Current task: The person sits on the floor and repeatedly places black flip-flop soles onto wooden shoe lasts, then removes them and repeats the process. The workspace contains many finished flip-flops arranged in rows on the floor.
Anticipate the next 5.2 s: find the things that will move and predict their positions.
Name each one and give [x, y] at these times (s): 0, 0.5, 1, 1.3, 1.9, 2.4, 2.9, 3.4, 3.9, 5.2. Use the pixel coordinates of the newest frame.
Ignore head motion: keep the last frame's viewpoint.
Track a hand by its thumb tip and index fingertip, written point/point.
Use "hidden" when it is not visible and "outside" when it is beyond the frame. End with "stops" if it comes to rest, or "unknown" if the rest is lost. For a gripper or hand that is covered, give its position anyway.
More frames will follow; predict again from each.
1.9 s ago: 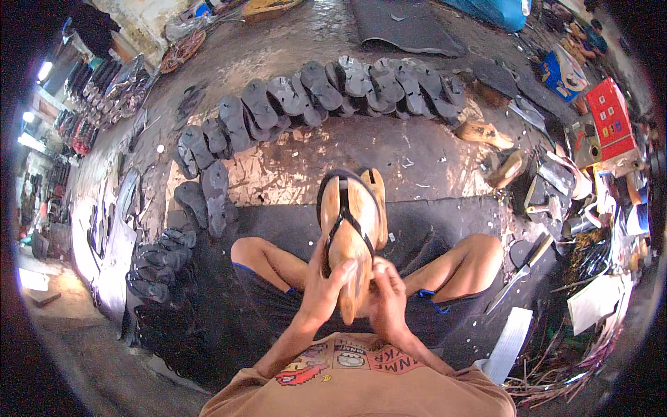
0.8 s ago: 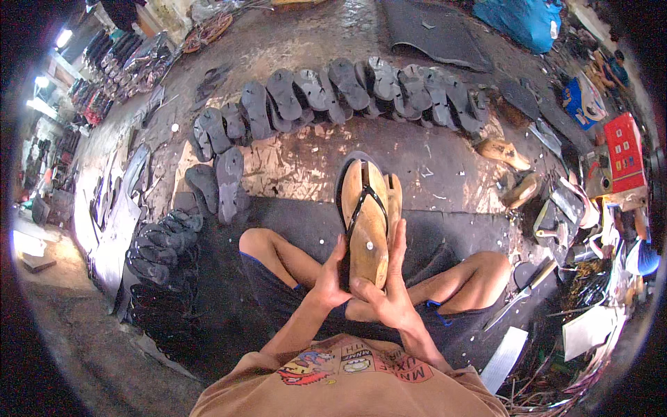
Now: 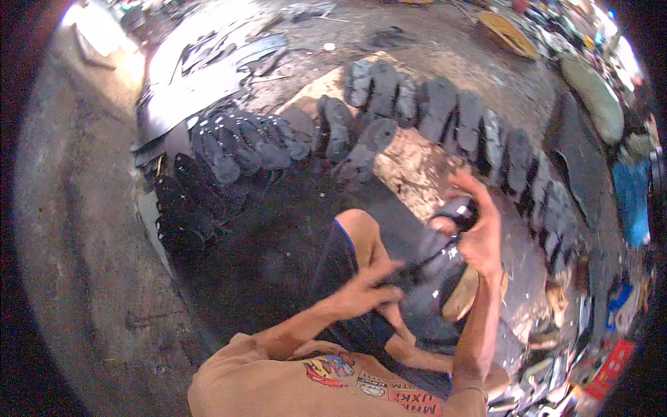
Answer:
wooden shoe last: [498, 290] [498, 290] [498, 290] [498, 290] [498, 290] [498, 290] [498, 290] [498, 290] [495, 294] [453, 306]
black flip-flop: [429, 250] [286, 115] [299, 120] stops
black flip-flop: [367, 149] [374, 147] [452, 218] [455, 219] [456, 224] [539, 263] [483, 319] [491, 319] [487, 253] [433, 209]
left hand: [392, 290]/[399, 265] [286, 117]/[288, 119] [371, 198]/[372, 185] [424, 217]/[437, 199] [438, 219]/[428, 197] [438, 184]/[432, 164] [466, 318]/[491, 303] [464, 318]/[482, 308] [478, 229]/[493, 212] [416, 174]/[416, 150]
right hand: [428, 229]/[456, 174] [362, 182]/[383, 170] [446, 255]/[459, 242] [440, 254]/[467, 237] [448, 276]/[443, 271] [503, 315]/[503, 301] [470, 328]/[503, 310] [466, 326]/[489, 309] [477, 313]/[503, 305] [466, 343]/[462, 319]

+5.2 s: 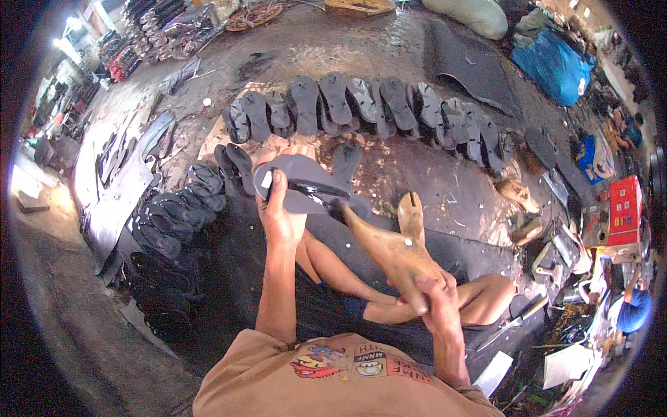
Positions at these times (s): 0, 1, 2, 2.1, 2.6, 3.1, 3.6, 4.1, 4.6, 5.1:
wooden shoe last: [391, 255] [364, 245] [380, 265] [379, 254] [405, 258] [384, 228] [450, 222] stops
black flip-flop: [310, 190] [374, 230] [403, 246] [395, 236] [399, 242] [398, 218] [402, 227] [277, 181] [199, 182] [205, 182]
black flip-flop: [345, 165] [345, 165] [345, 165] [345, 165] [345, 165] [345, 165] [345, 165] [345, 165] [406, 179] [397, 249]
left hand: [281, 173]/[275, 155] [344, 229]/[364, 230] [380, 273]/[379, 258] [389, 256]/[379, 243] [381, 295]/[392, 279] [367, 236]/[394, 234] [368, 236]/[407, 247] [283, 226]/[277, 218] [217, 198]/[215, 197] [394, 256]/[402, 237]
right hand: [420, 279]/[410, 261] [367, 293]/[379, 262] [393, 292]/[386, 281] [382, 303]/[413, 267] [403, 323]/[425, 263] [382, 283]/[432, 235] [445, 230]/[470, 204] [353, 217]/[361, 171] [442, 180]/[445, 169] [409, 263]/[422, 239]

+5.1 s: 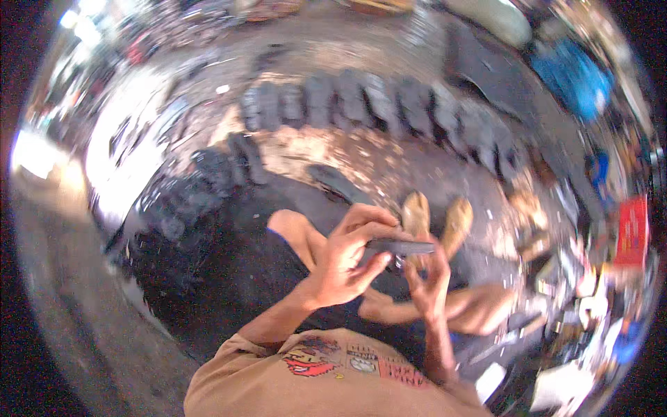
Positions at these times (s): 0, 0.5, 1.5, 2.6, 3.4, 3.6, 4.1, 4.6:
wooden shoe last: [455, 227] [455, 227] [399, 265] [350, 274] [397, 244] [421, 259] [401, 237] [447, 238]
black flip-flop: [396, 250] [430, 286] [332, 190] [378, 263] [411, 226] [423, 244] [399, 221] [370, 203]
left hand: [391, 258]/[401, 238] [405, 284]/[418, 273] [308, 168]/[290, 142] [333, 250]/[371, 258] [404, 252]/[395, 234] [393, 264]/[383, 274] [385, 251]/[408, 244] [342, 207]/[377, 214]
right hand: [409, 266]/[425, 242] [421, 294]/[433, 264] [417, 288]/[416, 274] [387, 286]/[376, 285] [382, 299]/[425, 262] [398, 317]/[417, 267] [385, 308]/[427, 241] [441, 265]/[467, 233]

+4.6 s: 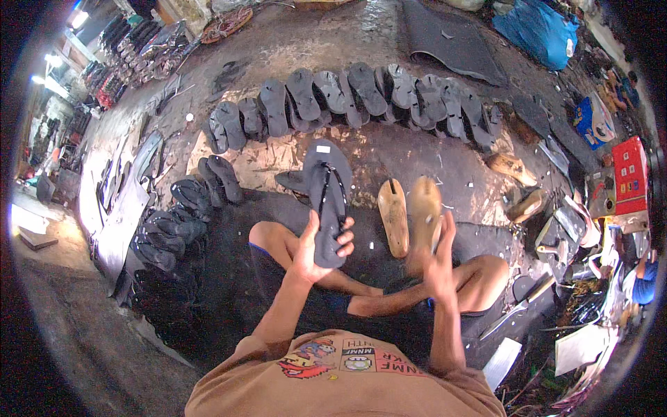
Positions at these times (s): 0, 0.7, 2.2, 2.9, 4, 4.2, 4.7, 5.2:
wooden shoe last: [424, 219] [433, 208] stops
wooden shoe last: [393, 217] [393, 217] [393, 217] [361, 246] [337, 274] [367, 264] [396, 240] [379, 234]
black flip-flop: [327, 201] [214, 180] [190, 199] stops
black flip-flop: [295, 183] [295, 183] [371, 279] [288, 191] [354, 258] [383, 249] [373, 235] [353, 226]
left hand: [308, 209]/[344, 210] [244, 214]/[237, 210] [354, 280]/[366, 272] [274, 165]/[269, 142] [314, 265]/[350, 266] [339, 291]/[359, 260] [363, 259]/[356, 257] [360, 271]/[373, 258]
right hand: [421, 247]/[443, 210] [345, 216]/[355, 176] [387, 282]/[379, 256] [389, 293]/[390, 248] [376, 289]/[368, 307] [373, 298]/[356, 301] [375, 292]/[383, 261] [358, 300]/[389, 242]

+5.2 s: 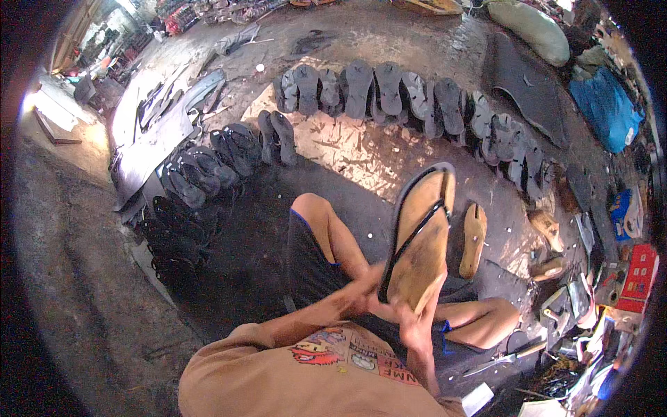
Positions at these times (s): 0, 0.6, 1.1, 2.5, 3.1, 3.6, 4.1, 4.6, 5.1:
wooden shoe last: [422, 245] [441, 227] [450, 227] [450, 227] [450, 227] [450, 227] [441, 245] [395, 235] [405, 222]
black flip-flop: [406, 229] [361, 187] [229, 152] stops
black flip-flop: [283, 138] [283, 138] [283, 138] [427, 260] [432, 278] [421, 280] [370, 196] [383, 215] [408, 197]
left hand: [391, 274]/[405, 265] [345, 218]/[332, 196] [255, 204]/[249, 195] [413, 267]/[424, 249] [410, 271]/[429, 265] [403, 272]/[410, 257] [357, 149]/[363, 131] [393, 168]/[399, 151] [411, 175]/[413, 167]
right hand: [390, 302]/[435, 256] [424, 255]/[453, 228] [326, 178]/[334, 153] [430, 269]/[448, 248] [428, 283]/[445, 250] [429, 277]/[443, 261] [440, 279]/[453, 250] [400, 282]/[420, 250] [412, 246]/[427, 229]

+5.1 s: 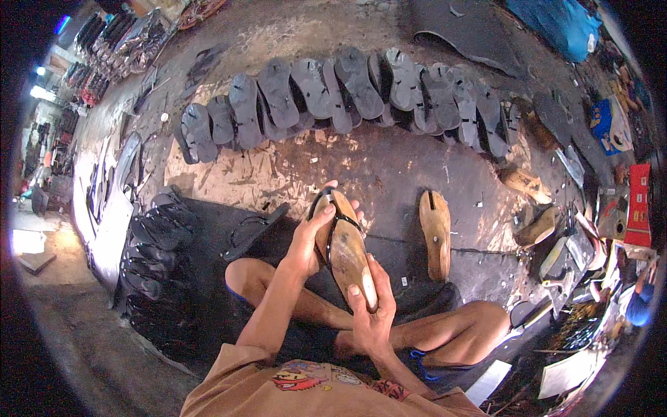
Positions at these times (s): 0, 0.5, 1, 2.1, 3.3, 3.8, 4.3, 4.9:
wooden shoe last: [347, 250] [328, 281] [314, 318] [392, 279] [400, 238] stops
black flip-flop: [331, 235] [328, 291] [307, 340] [365, 333] [284, 324] [143, 250] [149, 255] [149, 255]
black flip-flop: [253, 232] [253, 232] [253, 232] [253, 232] [253, 232] [269, 216] [322, 319] [348, 355]
left hand: [329, 204]/[335, 184] [301, 277]/[332, 275] [280, 327]/[314, 317] [338, 311]/[348, 310] [292, 322]/[288, 301] [157, 252]/[157, 248] [307, 336]/[294, 316] [334, 353]/[337, 355]
right hand: [354, 288]/[370, 259] [377, 303]/[369, 303] [346, 340]/[335, 344] [354, 349]/[409, 297] [337, 286]/[330, 246] [305, 191]/[311, 178] [361, 310]/[377, 282] [358, 350]/[361, 341]

